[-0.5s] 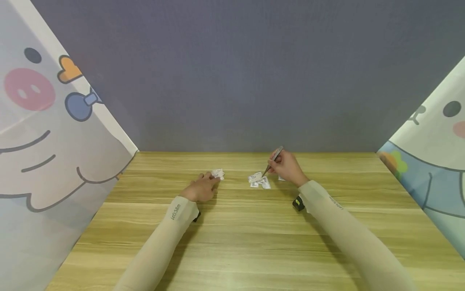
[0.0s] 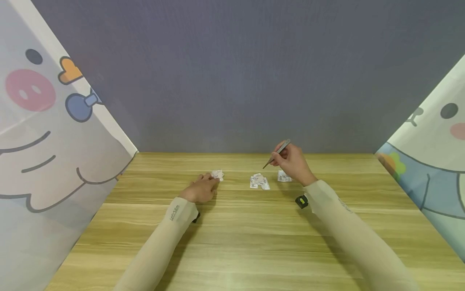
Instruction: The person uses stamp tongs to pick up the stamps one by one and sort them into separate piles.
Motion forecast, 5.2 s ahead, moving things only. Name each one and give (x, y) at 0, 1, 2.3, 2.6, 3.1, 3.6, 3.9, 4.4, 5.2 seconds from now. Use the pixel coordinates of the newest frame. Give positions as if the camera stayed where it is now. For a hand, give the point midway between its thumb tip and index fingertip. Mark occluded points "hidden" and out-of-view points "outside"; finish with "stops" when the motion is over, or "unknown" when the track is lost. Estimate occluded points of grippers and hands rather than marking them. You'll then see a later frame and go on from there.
metal stamp tongs: (276, 154) (274, 158) (277, 152) (266, 152) (231, 161) (230, 163) (251, 161) (277, 164) (275, 163)
pale pink stamp: (258, 179) (255, 174) (252, 164) (244, 166) (218, 177) stops
left hand: (217, 186) (217, 187) (217, 188) (215, 180) (211, 175) (217, 190) (218, 188) stops
right hand: (275, 155) (272, 159) (275, 154) (262, 155) (227, 162) (228, 162) (249, 160) (275, 165) (274, 162)

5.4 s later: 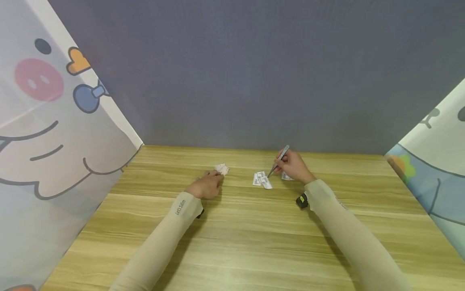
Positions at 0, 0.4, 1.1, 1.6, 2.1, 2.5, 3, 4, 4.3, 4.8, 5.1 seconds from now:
metal stamp tongs: (278, 161) (276, 164) (282, 184) (282, 179) (295, 171) (303, 168) (306, 170) (293, 165) (280, 161) (277, 159) (274, 160)
white printed stamp: (267, 184) (266, 184) (266, 184) (267, 181) (284, 172) (286, 173) (284, 170) (284, 170) hidden hidden hidden
right hand: (277, 161) (274, 166) (272, 192) (275, 186) (289, 177) (298, 173) (302, 177) (289, 168) (278, 164) (275, 160) (272, 160)

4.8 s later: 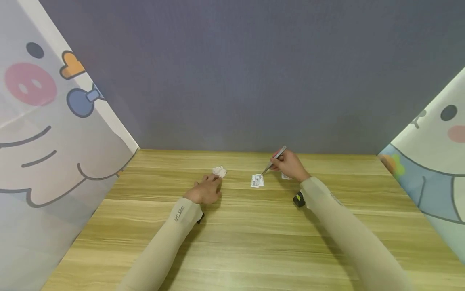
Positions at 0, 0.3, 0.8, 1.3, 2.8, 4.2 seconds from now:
metal stamp tongs: (274, 160) (271, 161) (272, 159) (268, 162) (274, 169) (265, 146)
white printed stamp: (258, 179) (258, 182) (259, 181) (256, 185) (258, 184) (245, 163)
right hand: (272, 161) (270, 161) (270, 159) (266, 161) (272, 169) (261, 146)

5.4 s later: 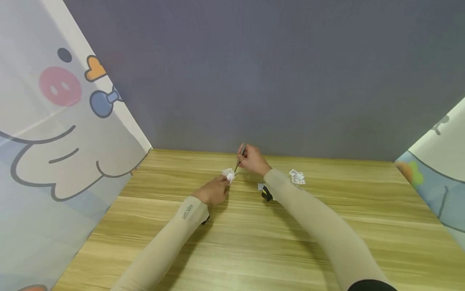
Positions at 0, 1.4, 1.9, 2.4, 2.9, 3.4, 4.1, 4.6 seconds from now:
metal stamp tongs: (239, 159) (281, 161) (275, 167) (275, 169) (292, 152) (305, 152) (309, 160) (309, 159)
white printed stamp: (262, 187) (267, 189) (266, 190) (266, 190) (276, 170) (285, 169) (296, 177) (297, 176)
left hand: (228, 189) (258, 198) (257, 199) (258, 199) (254, 199) (254, 200) (255, 200) (252, 196)
right hand: (237, 157) (279, 161) (274, 166) (273, 169) (290, 154) (303, 154) (309, 160) (310, 158)

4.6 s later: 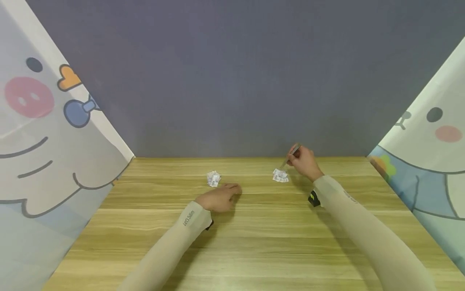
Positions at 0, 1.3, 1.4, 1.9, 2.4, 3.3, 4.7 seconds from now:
metal stamp tongs: (289, 157) (224, 162) (224, 163) (222, 162) (223, 162) (256, 141) (287, 159)
white printed stamp: (214, 179) (214, 179) (214, 179) (214, 179) (214, 179) (241, 159) (280, 175)
left hand: (237, 196) (209, 194) (210, 194) (209, 194) (210, 195) (209, 196) (218, 192)
right hand: (290, 156) (221, 163) (221, 164) (219, 164) (220, 163) (253, 143) (286, 159)

